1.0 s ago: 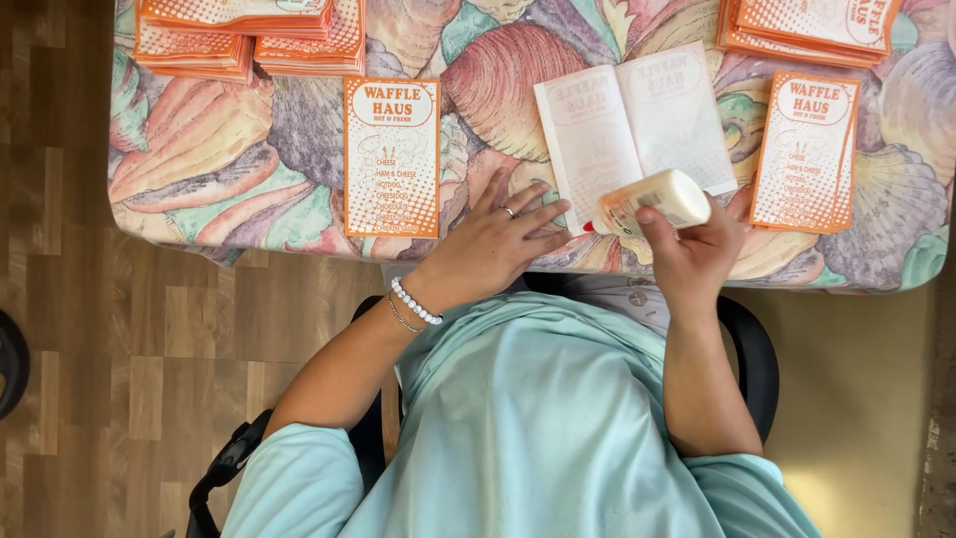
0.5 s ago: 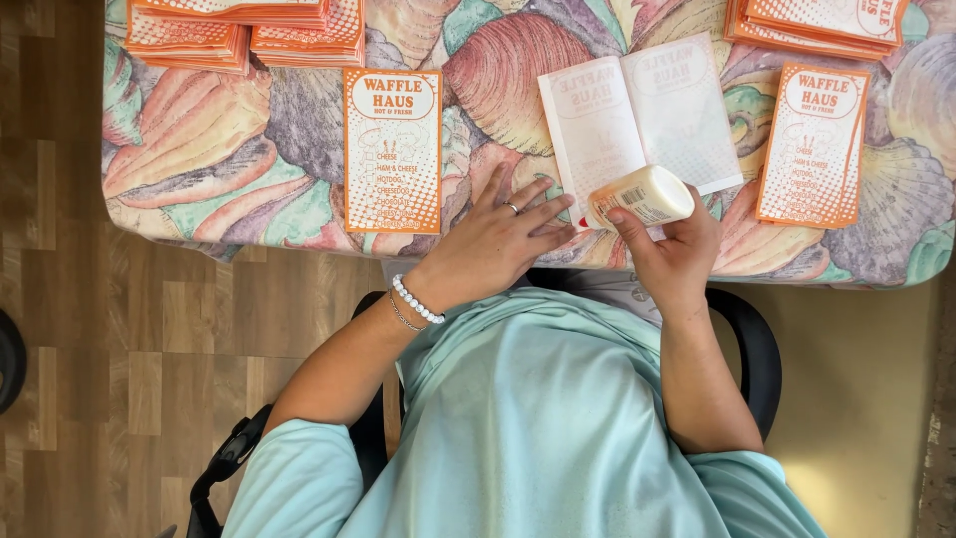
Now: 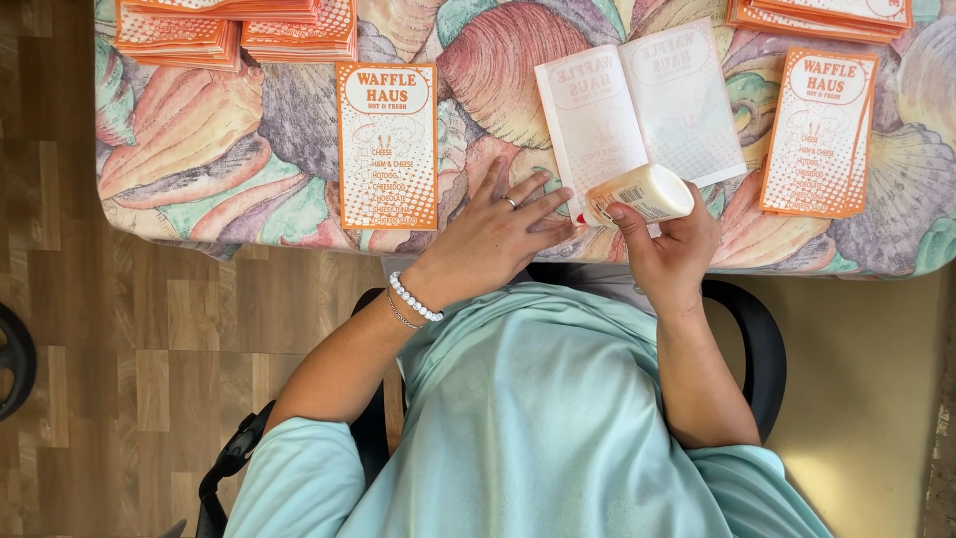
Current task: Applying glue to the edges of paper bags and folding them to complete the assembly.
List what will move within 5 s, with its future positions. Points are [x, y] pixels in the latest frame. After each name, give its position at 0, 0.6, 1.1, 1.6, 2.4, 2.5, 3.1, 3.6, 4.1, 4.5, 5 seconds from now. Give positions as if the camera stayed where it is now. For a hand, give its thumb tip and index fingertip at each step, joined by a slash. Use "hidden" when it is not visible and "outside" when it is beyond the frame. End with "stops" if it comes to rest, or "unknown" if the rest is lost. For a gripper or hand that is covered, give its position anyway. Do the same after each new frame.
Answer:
white glue bottle with red tip: [638, 197] [648, 198] [682, 187] [745, 174] [845, 149] [852, 149] [650, 175] [629, 137] [605, 76] [586, 25] outside
left hand: [538, 243]/[572, 233] [540, 243]/[570, 234] [539, 244]/[569, 235] [538, 252]/[574, 233] [540, 251]/[575, 231] [538, 250]/[574, 229] [541, 242]/[564, 233] [538, 242]/[560, 233] [534, 233]/[559, 228] [532, 234]/[554, 224] [533, 233]/[548, 225]
right hand: [617, 210]/[653, 187] [628, 208]/[661, 188] [662, 192]/[696, 174] [726, 171]/[757, 160] [831, 140]/[865, 136] [841, 138]/[871, 140] [635, 183]/[661, 161] [621, 147]/[647, 131] [599, 88]/[625, 67] [587, 36]/[613, 31] outside

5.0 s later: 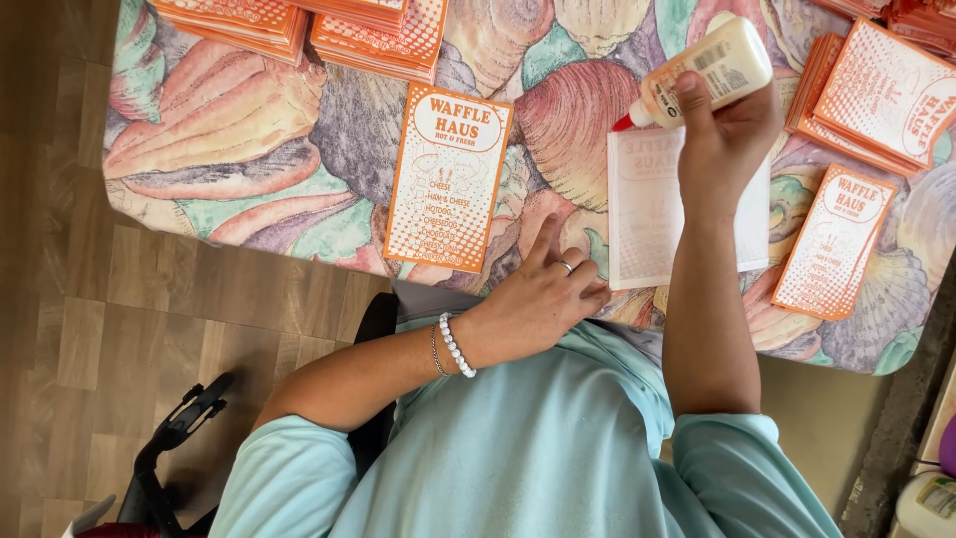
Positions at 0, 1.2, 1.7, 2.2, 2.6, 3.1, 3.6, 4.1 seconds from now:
white glue bottle with red tip: [702, 75] outside stops
white and orange Waffle Haus paper bag: [684, 203] [775, 245] [742, 348] [768, 351] [797, 338] [806, 362] [792, 368] [780, 368]
left hand: [580, 296]/[594, 290] [716, 193]/[721, 211] [705, 267]/[742, 317] [764, 366]/[802, 297] [761, 317]/[748, 304] [813, 332]/[808, 317] [792, 326]/[792, 319] [784, 331]/[784, 325]
right hand: [693, 75]/[709, 82] outside [765, 330]/[826, 267] [802, 336]/[869, 292] [842, 367]/outside [829, 356]/outside [841, 336]/outside [859, 330]/outside

